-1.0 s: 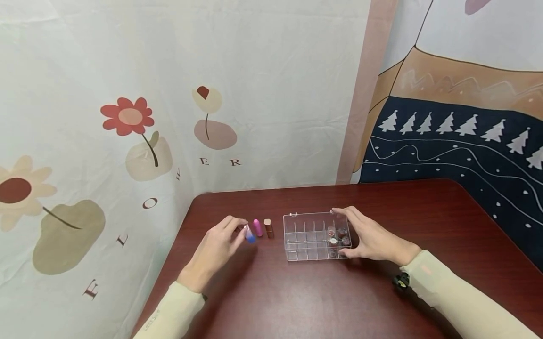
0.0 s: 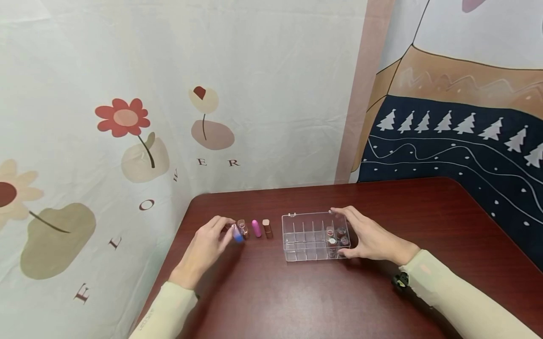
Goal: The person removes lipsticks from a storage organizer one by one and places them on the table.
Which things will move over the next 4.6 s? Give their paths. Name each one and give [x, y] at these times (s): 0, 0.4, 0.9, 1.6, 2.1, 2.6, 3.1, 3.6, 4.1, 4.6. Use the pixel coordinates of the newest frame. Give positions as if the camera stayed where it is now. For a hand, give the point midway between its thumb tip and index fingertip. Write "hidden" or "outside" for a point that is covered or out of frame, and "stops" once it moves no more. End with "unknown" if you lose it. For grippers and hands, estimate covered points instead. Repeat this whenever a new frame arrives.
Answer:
left hand: [225, 227] [222, 225] [221, 224] [223, 224] [225, 221] [242, 219] [261, 220] [286, 223] [309, 227] [322, 230]

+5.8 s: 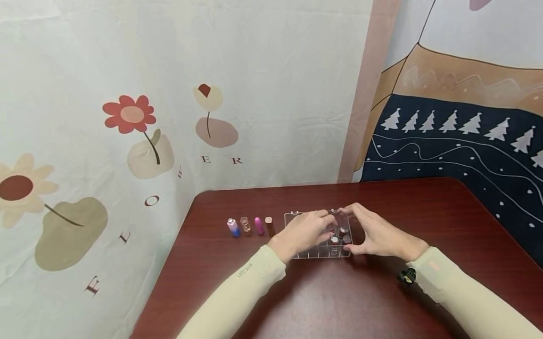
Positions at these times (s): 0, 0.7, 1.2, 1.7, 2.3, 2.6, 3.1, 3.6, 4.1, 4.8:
clear rose-gold lipstick: [332, 230] [332, 228] [327, 226] [317, 222] [304, 221] [295, 220] [282, 220] [271, 221] [268, 228] [269, 233]
left hand: [328, 231] [328, 228] [322, 224] [312, 220] [297, 216] [288, 215] [274, 214] [261, 218] [259, 225] [260, 230]

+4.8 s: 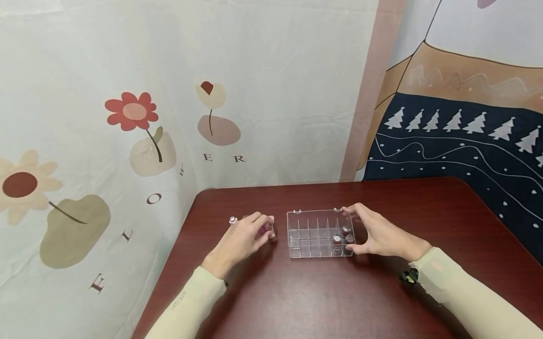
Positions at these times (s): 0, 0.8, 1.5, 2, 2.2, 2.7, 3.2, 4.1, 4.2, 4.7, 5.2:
dark lipstick with silver top: [337, 241] [337, 241] [337, 241] [337, 241] [337, 241] [337, 241] [337, 241] [337, 238] [337, 238] [335, 236] [328, 232]
left hand: [262, 229] [264, 231] [267, 227] [293, 228] [307, 230] [330, 235] [333, 239] [333, 240] [332, 239] [330, 234] [325, 229]

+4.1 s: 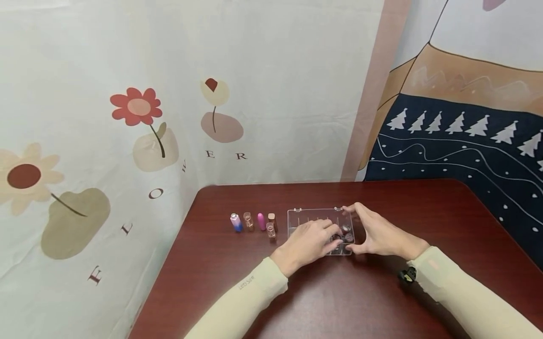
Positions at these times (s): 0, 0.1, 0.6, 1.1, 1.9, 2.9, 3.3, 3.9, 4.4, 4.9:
dark lipstick with silver top: [337, 237] [337, 237] [335, 235] [329, 231] [306, 226] [276, 220] [264, 221] [258, 225] [259, 230] [261, 231]
left hand: [333, 239] [332, 238] [330, 232] [325, 228] [300, 221] [268, 216] [256, 216] [249, 220] [251, 225] [253, 227]

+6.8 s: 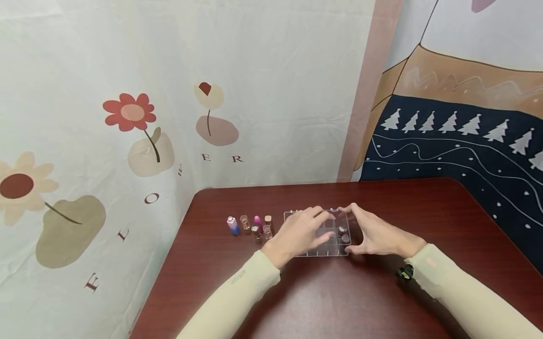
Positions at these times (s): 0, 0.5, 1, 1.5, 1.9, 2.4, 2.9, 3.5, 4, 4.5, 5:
shiny metallic lipstick with clear cap: [342, 231] [342, 231] [341, 228] [342, 228] [340, 226] [338, 225] [327, 224] [311, 223] [296, 220] [279, 222] [264, 226]
left hand: [327, 227] [335, 229] [337, 230] [338, 228] [335, 227] [332, 225] [320, 222] [302, 221] [286, 220] [268, 220] [252, 222]

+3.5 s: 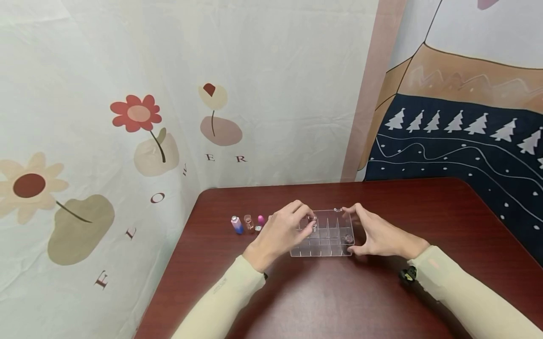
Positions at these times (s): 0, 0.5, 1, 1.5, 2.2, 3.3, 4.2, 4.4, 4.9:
shiny metallic lipstick with clear cap: [314, 223] [299, 220] [281, 222] [267, 225] [252, 230] [249, 230] stops
left hand: [305, 221] [289, 220] [271, 220] [255, 221] [241, 225] [239, 225] [238, 229] stops

